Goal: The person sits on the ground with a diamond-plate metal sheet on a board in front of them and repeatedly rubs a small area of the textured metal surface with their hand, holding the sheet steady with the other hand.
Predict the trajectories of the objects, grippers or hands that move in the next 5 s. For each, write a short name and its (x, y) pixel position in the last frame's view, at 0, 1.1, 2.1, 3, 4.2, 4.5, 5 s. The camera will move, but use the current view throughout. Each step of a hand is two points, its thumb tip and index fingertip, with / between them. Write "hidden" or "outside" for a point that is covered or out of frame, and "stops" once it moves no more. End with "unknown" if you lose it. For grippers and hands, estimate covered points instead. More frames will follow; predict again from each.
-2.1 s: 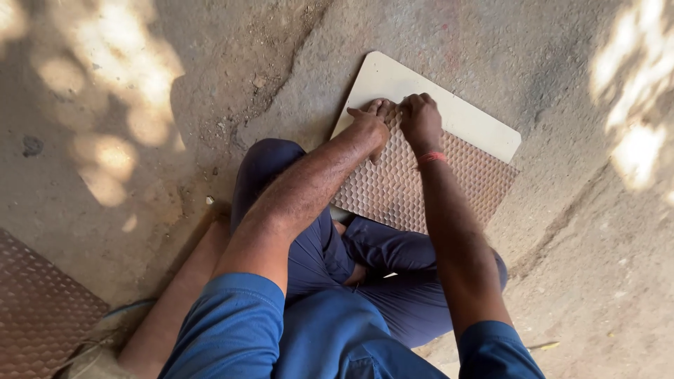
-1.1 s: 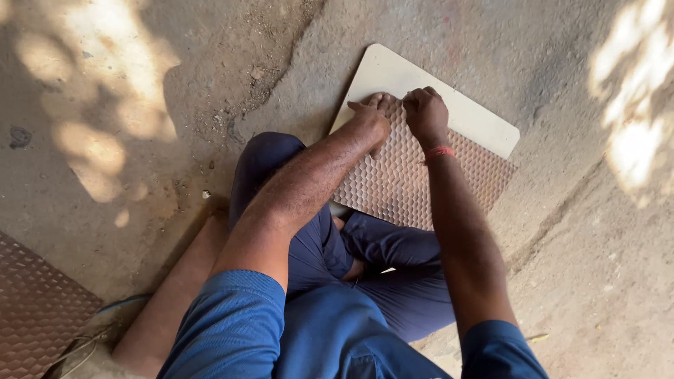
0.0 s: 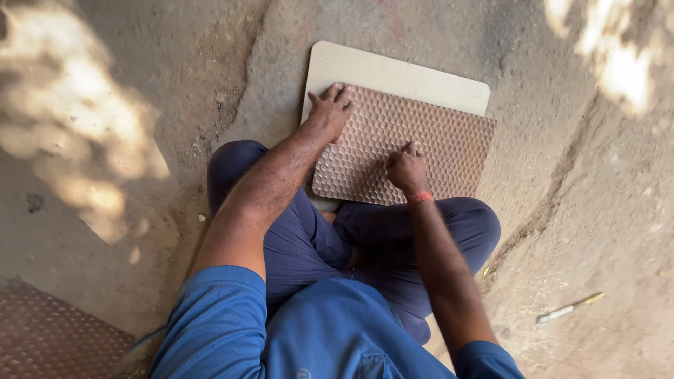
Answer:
small abrasive piece: hidden (381, 127) (350, 96) (348, 101) (349, 101) (347, 96) (344, 105)
left hand: (335, 141)/(353, 102) (338, 143)/(337, 103) (349, 148)/(332, 97) (345, 151)/(320, 98) (353, 156)/(321, 99) stops
right hand: (389, 161)/(391, 161) (380, 126)/(383, 127) (349, 96)/(352, 97) (351, 104)/(350, 103) (355, 104)/(352, 102) (349, 98)/(349, 97) (342, 104)/(345, 104)

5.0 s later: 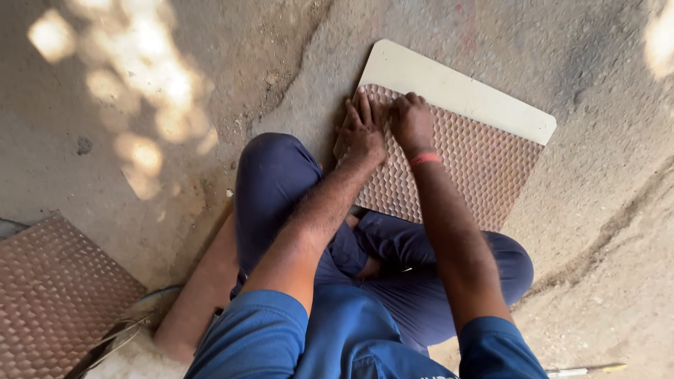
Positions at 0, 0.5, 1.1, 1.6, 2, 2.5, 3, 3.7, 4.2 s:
small abrasive piece: (393, 108) (397, 100) (391, 110) (396, 105) (401, 100) (406, 95) (410, 91) (406, 91) (397, 100)
left hand: (390, 162)/(373, 96) (388, 160)/(372, 97) (387, 164)/(372, 98) (385, 161)/(370, 98) (389, 159)/(373, 96) (387, 166)/(391, 108) stops
right hand: (391, 107)/(394, 107) (398, 101)/(400, 105) (391, 108)/(395, 109) (401, 106)/(401, 107) (397, 116)/(402, 115) (408, 90)/(410, 91) (411, 98)/(408, 98) (407, 95)/(407, 94) (402, 105)/(400, 101)

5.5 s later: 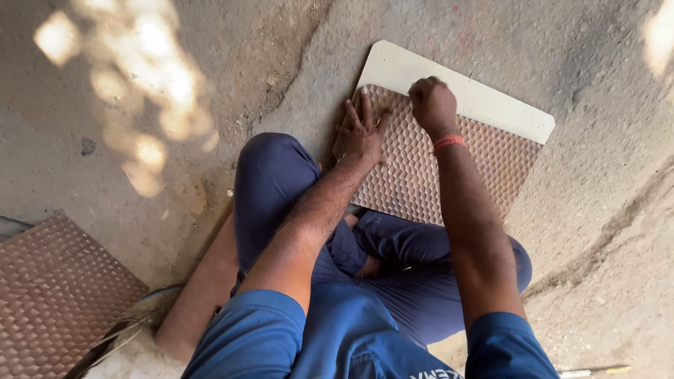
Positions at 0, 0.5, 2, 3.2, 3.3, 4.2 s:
small abrasive piece: (412, 95) (400, 96) (400, 107) (403, 105) (404, 104) (411, 97)

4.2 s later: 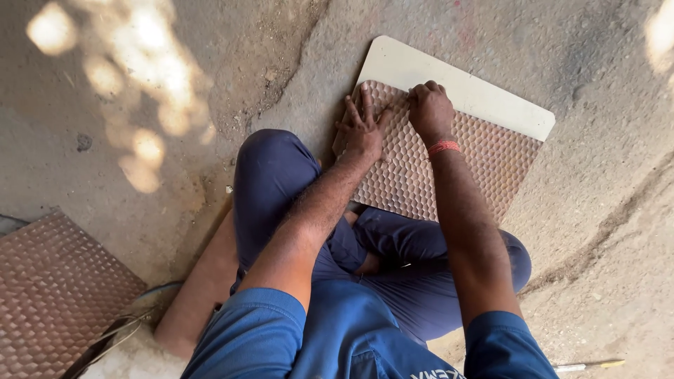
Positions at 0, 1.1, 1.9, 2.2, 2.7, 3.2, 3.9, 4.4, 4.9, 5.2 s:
small abrasive piece: (411, 96) (411, 100) (408, 105) (406, 107) (411, 106) (408, 103) (402, 112) (405, 107) (404, 109) (412, 103)
right hand: (411, 93)/(414, 95) (413, 100)/(417, 102) (410, 108)/(414, 107) (409, 108)/(411, 110) (412, 107)/(414, 109) (411, 109)/(409, 111) (404, 112)/(407, 108) (407, 106)/(410, 104) (407, 108)/(410, 108) (413, 102)/(414, 104)

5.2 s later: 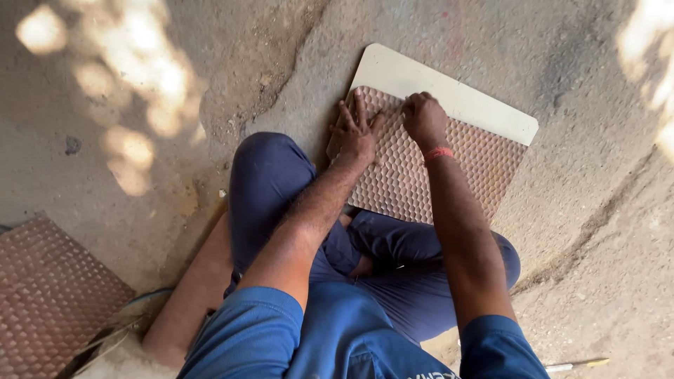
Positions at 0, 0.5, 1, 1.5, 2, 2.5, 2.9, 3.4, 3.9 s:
small abrasive piece: (403, 108) (399, 107) (388, 108) (389, 110) (387, 113) (388, 113) (390, 110) (398, 109) (401, 115)
right hand: (404, 108)/(405, 109) (402, 116)/(398, 115) (395, 115)/(392, 111) (393, 112)/(394, 110) (390, 112)/(394, 112) (388, 114)/(395, 114) (390, 107)/(396, 111) (398, 107)/(401, 110) (401, 117)/(400, 117)

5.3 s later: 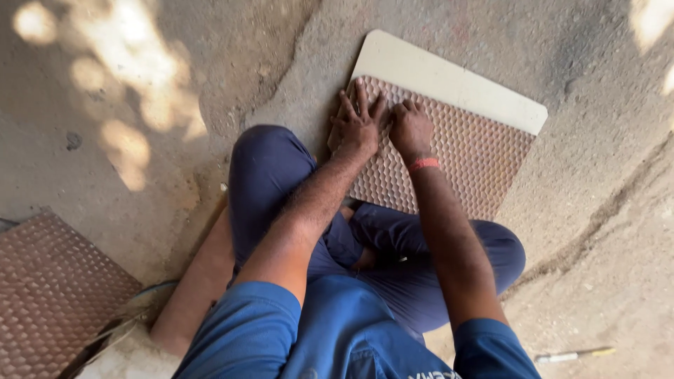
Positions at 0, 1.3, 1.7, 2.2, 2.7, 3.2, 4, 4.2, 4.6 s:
left hand: (383, 156)/(383, 91) (383, 155)/(383, 92) (385, 154)/(385, 91) (382, 154)/(384, 92) (375, 146)/(383, 93) (379, 145)/(384, 91) (375, 138)/(385, 91) stops
right hand: (393, 117)/(395, 114) (401, 120)/(396, 118) (394, 111)/(396, 108) (403, 107)/(402, 108) (406, 111)/(408, 113) (396, 121)/(397, 123) (392, 119)/(400, 118) (398, 121)/(400, 118) (393, 120)/(401, 119)

